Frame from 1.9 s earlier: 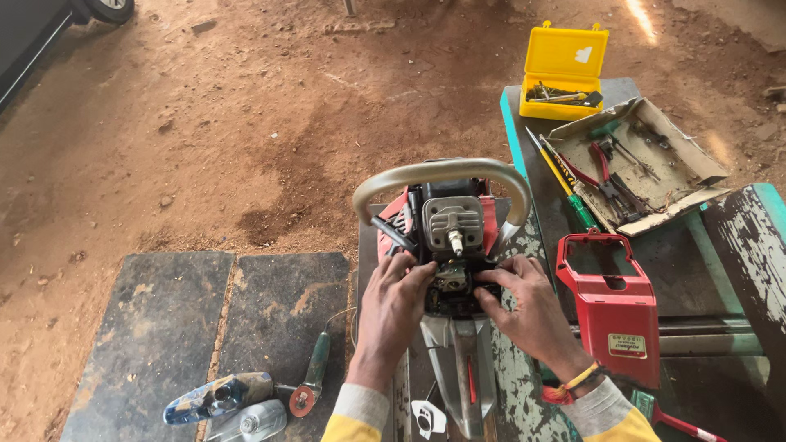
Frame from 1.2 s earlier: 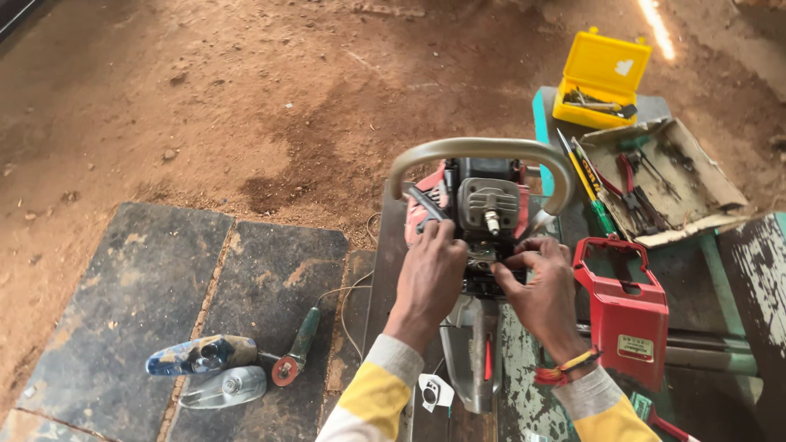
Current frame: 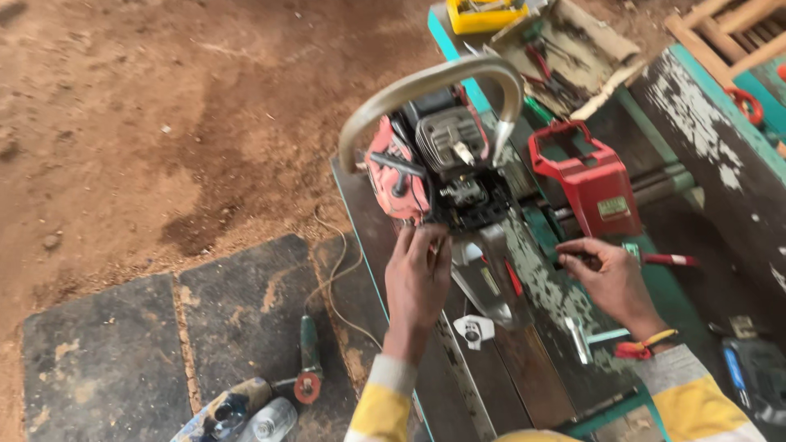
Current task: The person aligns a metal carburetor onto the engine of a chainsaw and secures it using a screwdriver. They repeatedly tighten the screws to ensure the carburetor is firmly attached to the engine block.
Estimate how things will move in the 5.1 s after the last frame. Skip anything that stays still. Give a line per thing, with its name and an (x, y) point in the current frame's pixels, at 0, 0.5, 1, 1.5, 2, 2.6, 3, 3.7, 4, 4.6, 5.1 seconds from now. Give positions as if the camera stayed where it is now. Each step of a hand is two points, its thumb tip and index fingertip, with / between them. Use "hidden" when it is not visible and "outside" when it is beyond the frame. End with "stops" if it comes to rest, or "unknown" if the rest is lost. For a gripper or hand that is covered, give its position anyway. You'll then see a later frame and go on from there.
grey metal carburetor intake flange: (473, 330) (473, 330) (473, 330) (473, 330) (486, 344) (446, 291) (446, 283) (459, 312) (455, 313) (465, 289) (499, 274)
left hand: (446, 243)/(441, 237) (474, 311)/(448, 300) (469, 308)/(457, 295) (472, 325)/(459, 302) (486, 320)/(456, 293) (441, 283)/(437, 275) (443, 277)/(435, 275) (449, 292)/(443, 287) (449, 292)/(443, 289) (448, 265)/(460, 272) (469, 249)/(484, 254)
right hand: (563, 259)/(559, 248) (528, 296)/(529, 283) (529, 295)/(533, 283) (527, 295)/(536, 282) (558, 274)/(561, 266) (564, 234)/(561, 207) (550, 247)/(553, 212) unknown

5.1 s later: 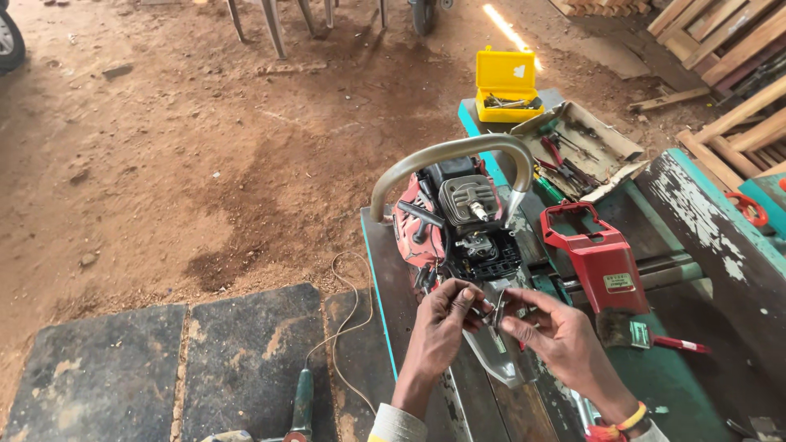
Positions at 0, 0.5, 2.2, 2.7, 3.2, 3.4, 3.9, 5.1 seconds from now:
grey metal carburetor intake flange: (494, 312) (518, 309) (507, 327) (582, 293) (512, 311) (507, 298) (490, 257) (475, 264)
left hand: (468, 288)/(481, 296) (486, 286)/(502, 289) outside unknown
right hand: (509, 325)/(507, 295) (531, 308)/(520, 298) (519, 335)/(515, 316) (580, 309)/(575, 292) (520, 315)/(515, 303) (526, 289)/(523, 282) (508, 268)/(498, 253) (515, 278)/(515, 269)

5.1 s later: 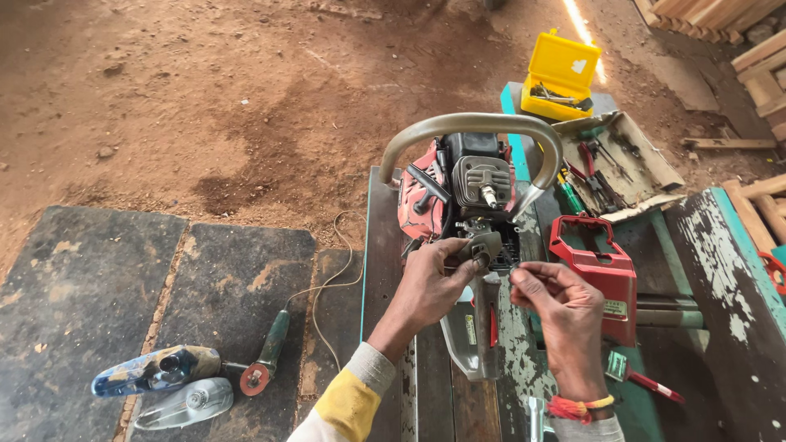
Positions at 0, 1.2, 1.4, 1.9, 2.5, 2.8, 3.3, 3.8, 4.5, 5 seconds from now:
grey metal carburetor intake flange: (484, 249) (488, 264) (485, 271) (496, 298) (508, 284) (499, 275) (483, 258) stops
left hand: (477, 264)/(475, 246) (472, 263)/(483, 257) (468, 269)/(480, 263) (484, 296)/(495, 288) (499, 291)/(505, 271) (489, 282)/(491, 264) (471, 270)/(468, 251) (468, 262)/(468, 247) stops
right hand: (521, 275)/(523, 266) (504, 287)/(508, 279) (501, 306)/(503, 287) (508, 316)/(504, 291) (517, 302)/(516, 282) (509, 290)/(506, 272) (494, 275)/(493, 259) (492, 274)/(490, 263) stops

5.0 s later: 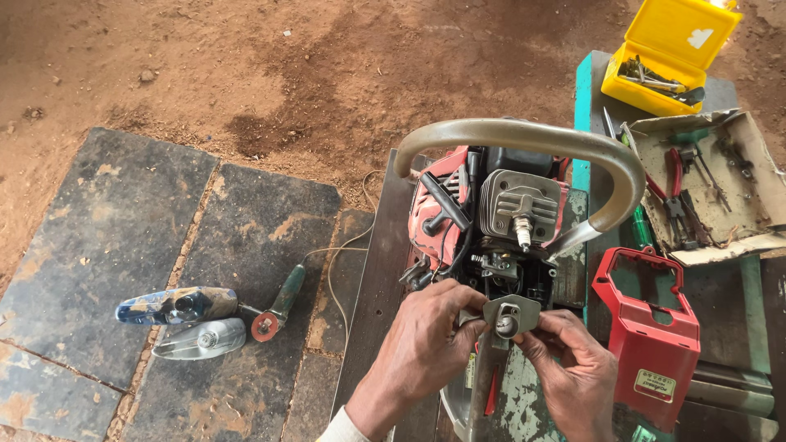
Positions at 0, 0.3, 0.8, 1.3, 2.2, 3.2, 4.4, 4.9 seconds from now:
grey metal carburetor intake flange: (511, 318) (509, 317) (507, 311) (506, 306) (515, 299) (512, 294) (518, 279) (515, 284)
left hand: (484, 327)/(486, 306) (481, 327)/(485, 307) (481, 321)/(481, 302) (483, 319)/(484, 299) (489, 311)/(488, 288) (488, 311)/(472, 268) (501, 300)/(488, 259) (493, 299)/(484, 260)
right hand: (517, 335)/(522, 318) (516, 334)/(521, 317) (517, 326)/(517, 308) (520, 321)/(520, 302) (528, 316)/(530, 299) (520, 312)/(526, 285) (523, 296)/(522, 261) (519, 298)/(524, 266)

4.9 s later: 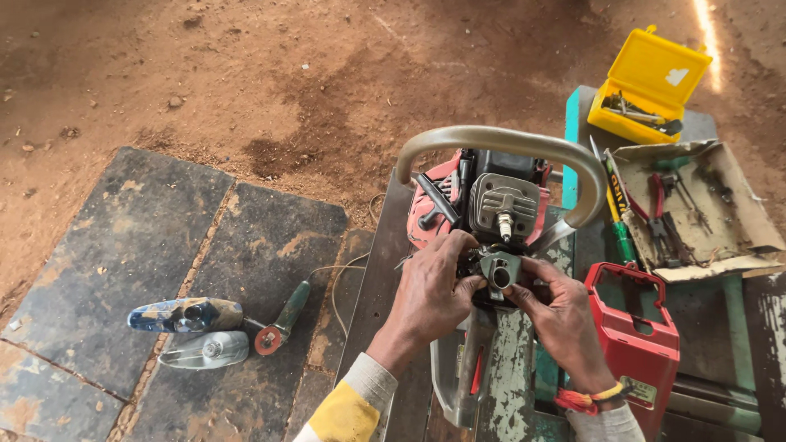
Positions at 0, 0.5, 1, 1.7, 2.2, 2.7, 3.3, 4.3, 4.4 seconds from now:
grey metal carburetor intake flange: (500, 271) (493, 266) (495, 277) (540, 331) (530, 339) (539, 353) (536, 351) (462, 281) (454, 280)
left hand: (479, 281)/(471, 245) (475, 275)/(482, 244) (470, 283)/(482, 247) (493, 283)/(484, 263) (475, 294)/(461, 267) (481, 314)/(472, 276) (477, 302)/(469, 275) (445, 282)/(452, 239) (442, 281)/(444, 240)
right hand: (504, 287)/(510, 260) (502, 287)/(507, 261) (507, 300)/(512, 269) (559, 376)/(554, 347) (564, 383)/(559, 360) (573, 394)/(569, 376) (564, 389)/(561, 366) (468, 325)/(477, 299) (450, 333)/(464, 295)

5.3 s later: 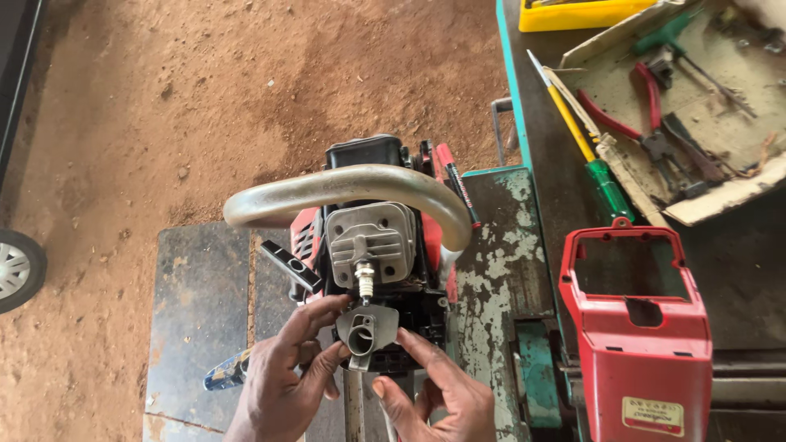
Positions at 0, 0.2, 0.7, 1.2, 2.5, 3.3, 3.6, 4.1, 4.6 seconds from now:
grey metal carburetor intake flange: (366, 331) (362, 337) (371, 327) (377, 324) (375, 315) (372, 314) (378, 315) (386, 321) (373, 321)
left hand: (344, 350)/(341, 300) (346, 357)/(342, 302) (349, 348)/(350, 295) (357, 344)/(355, 301) (358, 336)/(350, 297) (356, 339)/(346, 298) (360, 341)/(352, 301) (368, 348)/(360, 311) (356, 340)/(344, 301)
right hand: (378, 383)/(401, 330) (379, 385)/(397, 331) (394, 345)/(406, 313) (399, 353)/(403, 335) (424, 309)/(417, 297) (418, 313)/(405, 304) (420, 309)/(406, 299) (424, 308)/(401, 304) (426, 308)/(402, 293)

